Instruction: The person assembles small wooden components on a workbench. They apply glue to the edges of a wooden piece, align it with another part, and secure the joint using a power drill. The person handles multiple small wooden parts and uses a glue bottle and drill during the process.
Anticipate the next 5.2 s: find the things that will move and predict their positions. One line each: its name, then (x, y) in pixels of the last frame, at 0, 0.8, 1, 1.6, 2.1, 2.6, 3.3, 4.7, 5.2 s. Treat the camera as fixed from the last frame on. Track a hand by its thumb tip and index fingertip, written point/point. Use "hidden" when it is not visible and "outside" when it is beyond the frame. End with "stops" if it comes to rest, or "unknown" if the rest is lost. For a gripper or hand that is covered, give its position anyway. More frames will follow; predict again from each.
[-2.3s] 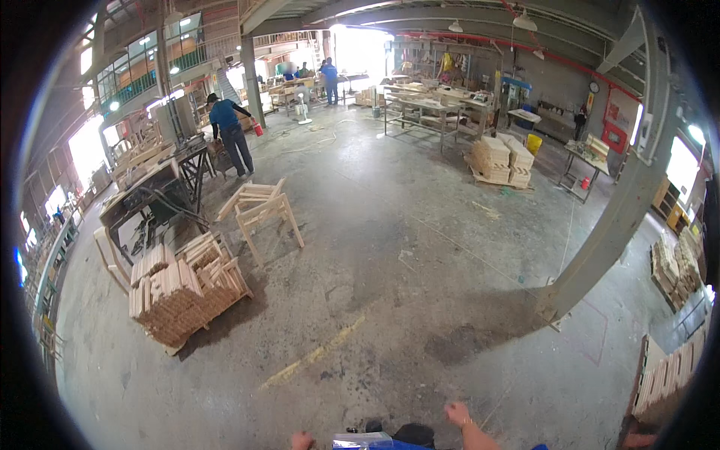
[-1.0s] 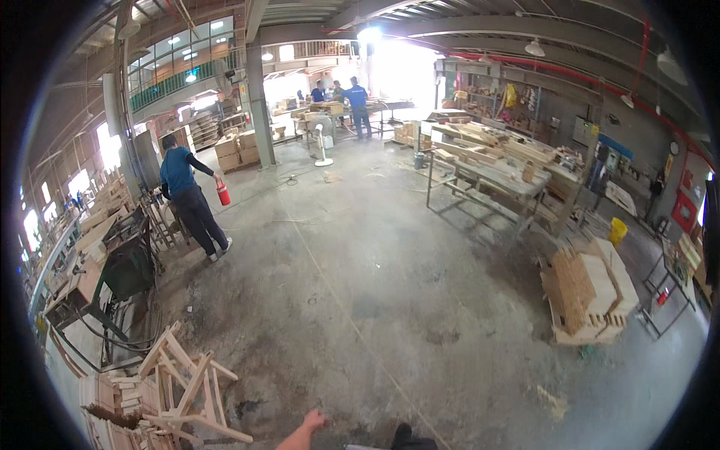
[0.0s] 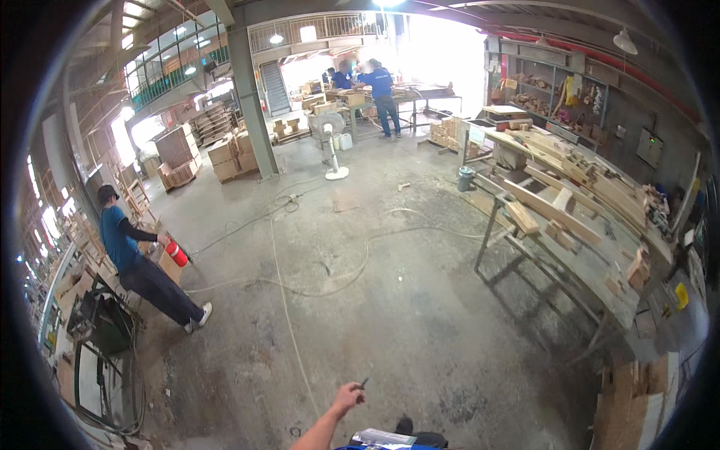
curved dark gray strip: (363, 384) (447, 215) (456, 193) (489, 163) (513, 150) (536, 153) (524, 153) (526, 138) (526, 138)
left hand: (363, 389)/(367, 387) (445, 215)/(445, 218) (453, 194)/(454, 195) (487, 165)/(486, 168) (512, 151)/(511, 154) (521, 138)/(522, 139) (521, 133)/(518, 131) unknown
right hand: (451, 448)/(457, 447) (452, 212)/(450, 215) (459, 188)/(459, 190) (490, 161)/(491, 160) (515, 150)/(516, 150) (539, 153)/(539, 154) (528, 155)/(528, 155) (524, 133)/(524, 135) (536, 119)/(534, 117)

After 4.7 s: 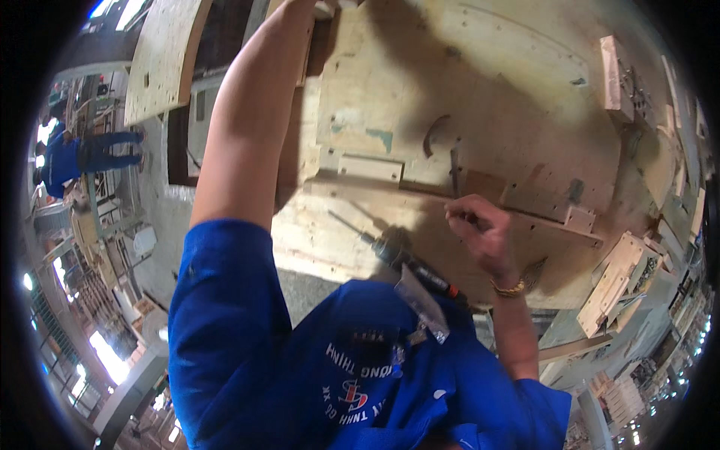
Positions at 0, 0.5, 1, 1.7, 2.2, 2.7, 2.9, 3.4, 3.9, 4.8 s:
small wooden block with drilled holes: hidden outside outside outside outside outside outside outside outside (357, 170)
blue pen: hidden (548, 243) (402, 4) (368, 3) (376, 8) (448, 66) (529, 165) (535, 278) (494, 254) (376, 408)
right hand: (457, 229)/(453, 214) (608, 172)/(606, 190) outside outside outside (468, 48)/(457, 43) (546, 147)/(521, 129) (545, 292)/(535, 235) (486, 262)/(495, 217) (390, 430)/(371, 433)

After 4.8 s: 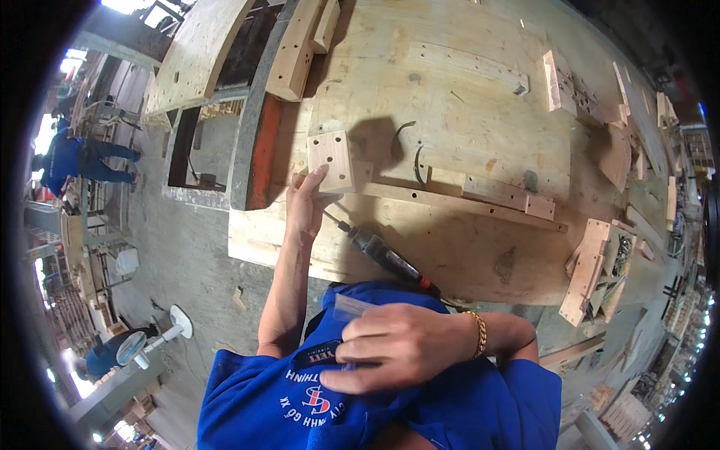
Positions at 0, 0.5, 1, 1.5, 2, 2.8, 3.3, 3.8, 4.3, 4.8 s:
small wooden block with drilled holes: (332, 161) (346, 177) (357, 192) (344, 189) (380, 203) (354, 218) (387, 203) (389, 206) (389, 208) (395, 221)
curved dark gray strip: (397, 135) (397, 135) (397, 135) (397, 124) (435, 153) (408, 186) (388, 199) (390, 191) (390, 193) (396, 208)
blue pen: (347, 366) (321, 367) stops
left hand: (318, 169)/(324, 165) (341, 183)/(339, 171) (318, 184)/(361, 184) (312, 188)/(347, 179) (340, 202)/(370, 179) (333, 194)/(368, 175) (379, 200)/(373, 169) (374, 190)/(371, 169) (364, 185)/(363, 173) (365, 199)/(367, 179)
right hand: (360, 377)/(338, 375) (380, 146)/(383, 147) (394, 165)/(389, 152) (400, 138)/(404, 137) (433, 176)/(428, 172) (408, 216)/(402, 211) (406, 210)/(400, 210) (406, 198)/(411, 204) (414, 199)/(423, 197) (421, 219)/(427, 200)

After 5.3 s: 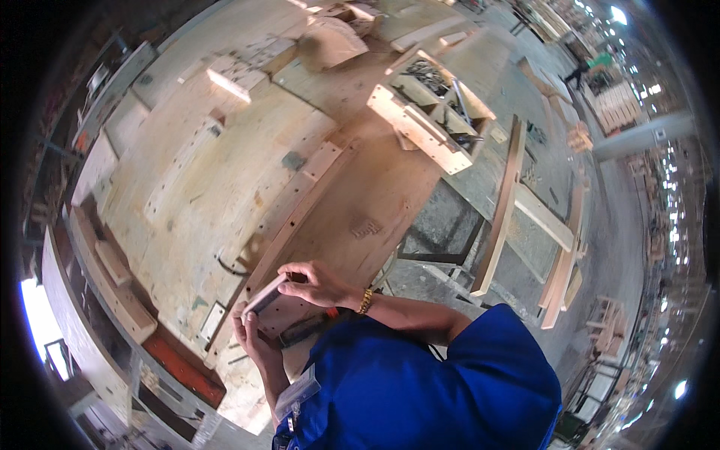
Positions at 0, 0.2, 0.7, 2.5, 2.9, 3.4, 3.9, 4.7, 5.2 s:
small wooden block with drilled holes: (276, 307) (302, 292) (304, 289) (317, 277) stops
curved dark gray strip: (266, 300) (289, 283) (291, 281) (254, 338) (254, 338) hidden hidden hidden (175, 371)
small white glue bottle: hidden hidden hidden (304, 268) (307, 268) (296, 281) (295, 313) (255, 286) (267, 279)
left hand: (249, 313)/(242, 304) (273, 294)/(266, 286) (279, 284)/(273, 276) (247, 346)/(244, 342) (247, 345)/(244, 340) (285, 304)/(273, 291) (280, 316)/(278, 307) (237, 288)/(230, 298) (184, 389)/(180, 383)
right hand: (281, 290)/(281, 278) (308, 273)/(307, 267) (459, 155)/(459, 155) (308, 271)/(301, 262) (312, 272)/(302, 264) (302, 268)/(290, 267) (302, 321)/(291, 317) (253, 300)/(244, 281) (269, 295)/(255, 280)

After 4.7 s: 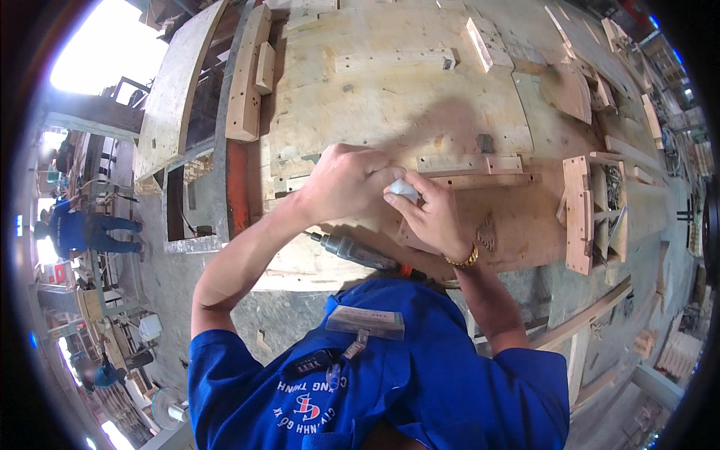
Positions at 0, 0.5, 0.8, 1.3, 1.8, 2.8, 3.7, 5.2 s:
curved dark gray strip: hidden (244, 181) (231, 312) (326, 256) (335, 235) (358, 248) (428, 247) (423, 227)
small white glue bottle: (404, 191) (405, 197) (433, 223) (430, 227) (425, 226) (461, 241) (464, 257) (463, 244)
left hand: (396, 177)/(377, 178) (235, 200)/(237, 193) (204, 308)/(203, 301) (320, 249)/(319, 228) (339, 241)/(338, 236) (361, 252)/(362, 246) (405, 238)/(406, 241) (401, 219)/(398, 219)
right hand: (387, 199)/(393, 179) (395, 209)/(394, 188) (432, 229)/(433, 212) (430, 231)/(432, 219) (428, 232)/(430, 219) (460, 244)/(463, 236) (454, 247)/(446, 250) (445, 231)/(448, 233)

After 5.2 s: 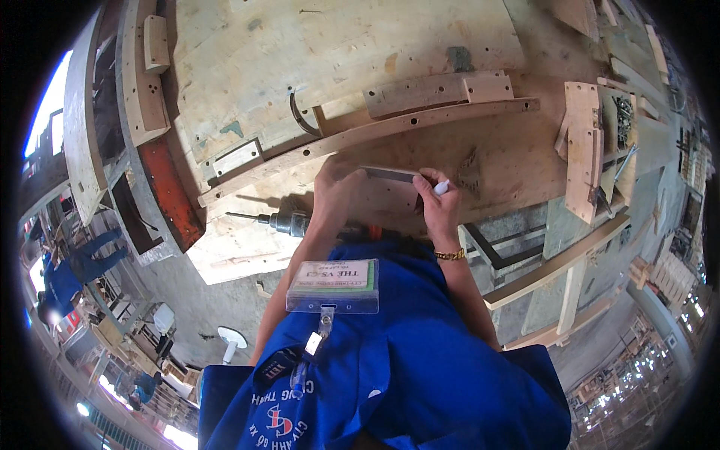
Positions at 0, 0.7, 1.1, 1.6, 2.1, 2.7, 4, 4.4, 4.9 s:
small wooden block with drilled holes: (387, 192) (388, 191) (391, 190) (391, 185) (401, 189) (208, 54) (172, 23) (219, 24) (403, 174)
curved dark gray strip: (389, 174) (397, 170) (393, 173) (394, 171) (406, 174) hidden hidden (200, 40) (387, 165)
small white glue bottle: (441, 188) (429, 175) (437, 176) (446, 174) (456, 162) hidden hidden hidden (450, 163)
left hand: (359, 170)/(355, 169) (387, 168)/(367, 160) (381, 169)/(367, 169) (367, 165)/(366, 162) (378, 209)/(404, 156) (171, 98)/(155, 96) (140, 88)/(132, 89) (134, 101)/(129, 101) (291, 109)/(286, 104)
right hand: (416, 176)/(421, 175) (401, 171)/(416, 164) (409, 172)/(414, 167) (419, 169)/(421, 163) (445, 162)/(456, 147) (205, 67)/(211, 59) (156, 39)/(177, 26) (228, 15)/(224, 21) (410, 197)/(406, 181)

